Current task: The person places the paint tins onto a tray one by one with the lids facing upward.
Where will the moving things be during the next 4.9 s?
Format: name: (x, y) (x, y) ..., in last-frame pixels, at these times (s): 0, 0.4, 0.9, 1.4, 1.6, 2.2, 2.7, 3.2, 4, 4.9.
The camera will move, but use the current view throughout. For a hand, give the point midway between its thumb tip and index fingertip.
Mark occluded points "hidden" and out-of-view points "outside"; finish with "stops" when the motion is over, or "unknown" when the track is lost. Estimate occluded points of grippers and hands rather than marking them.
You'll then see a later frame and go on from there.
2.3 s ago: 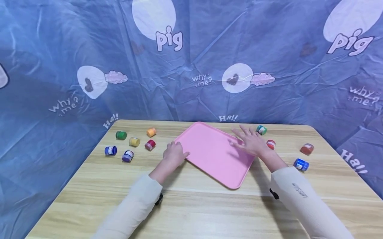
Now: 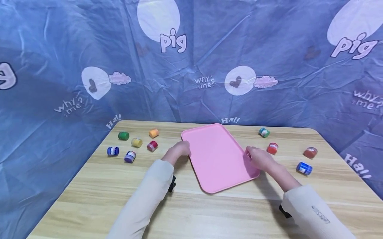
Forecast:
pink plastic tray: (218, 155) (218, 155) (218, 156) (216, 156) (216, 156) (212, 155) (210, 154) (208, 151) stops
left hand: (192, 154) (195, 160) (196, 167) (192, 163) (191, 163) (189, 158) (186, 159) (184, 155) stops
right hand: (253, 157) (250, 152) (249, 152) (249, 157) (248, 158) (246, 160) (243, 160) (240, 159) (265, 143) (279, 150)

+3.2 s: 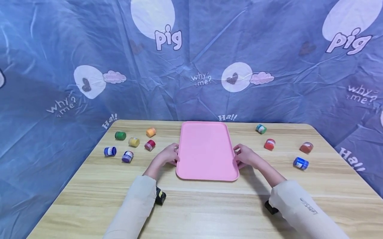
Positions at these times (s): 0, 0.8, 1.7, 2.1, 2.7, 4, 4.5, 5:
orange-red paint tin: (269, 144) hidden (269, 144) (268, 144) (267, 143) (248, 142) (243, 144) (238, 150)
right hand: (238, 156) (262, 140) (276, 146) (274, 147) (272, 146) (251, 144) (244, 148) (241, 154)

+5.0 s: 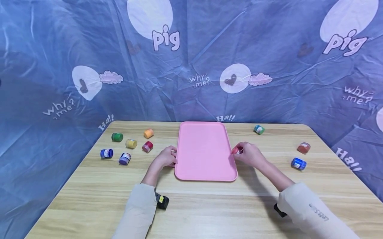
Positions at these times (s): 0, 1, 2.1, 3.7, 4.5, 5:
orange-red paint tin: (236, 151) (228, 161) (229, 172) stops
blue paint tin: (299, 164) (299, 164) (299, 164) (299, 164) (295, 162) (286, 154)
right hand: (239, 154) (231, 163) (233, 175) (297, 162) (306, 161) (299, 158)

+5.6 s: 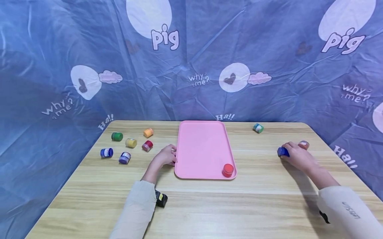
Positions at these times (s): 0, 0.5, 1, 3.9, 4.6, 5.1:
blue paint tin: (284, 152) (281, 151) (274, 150) (228, 158) stops
right hand: (288, 152) (286, 152) (278, 151) (233, 159) stops

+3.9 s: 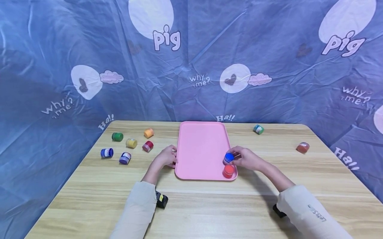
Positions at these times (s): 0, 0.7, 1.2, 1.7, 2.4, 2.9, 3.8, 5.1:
right hand: (233, 160) (233, 161) (235, 159) (255, 146) (295, 139) (309, 148) (310, 152) (305, 153)

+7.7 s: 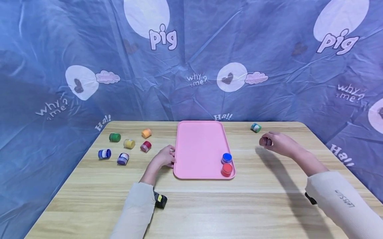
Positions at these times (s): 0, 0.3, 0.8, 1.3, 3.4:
brown paint tin: (266, 141) (261, 141) (253, 140) (244, 139) (225, 147)
right hand: (270, 145) (265, 144) (256, 142) (248, 140) (228, 149)

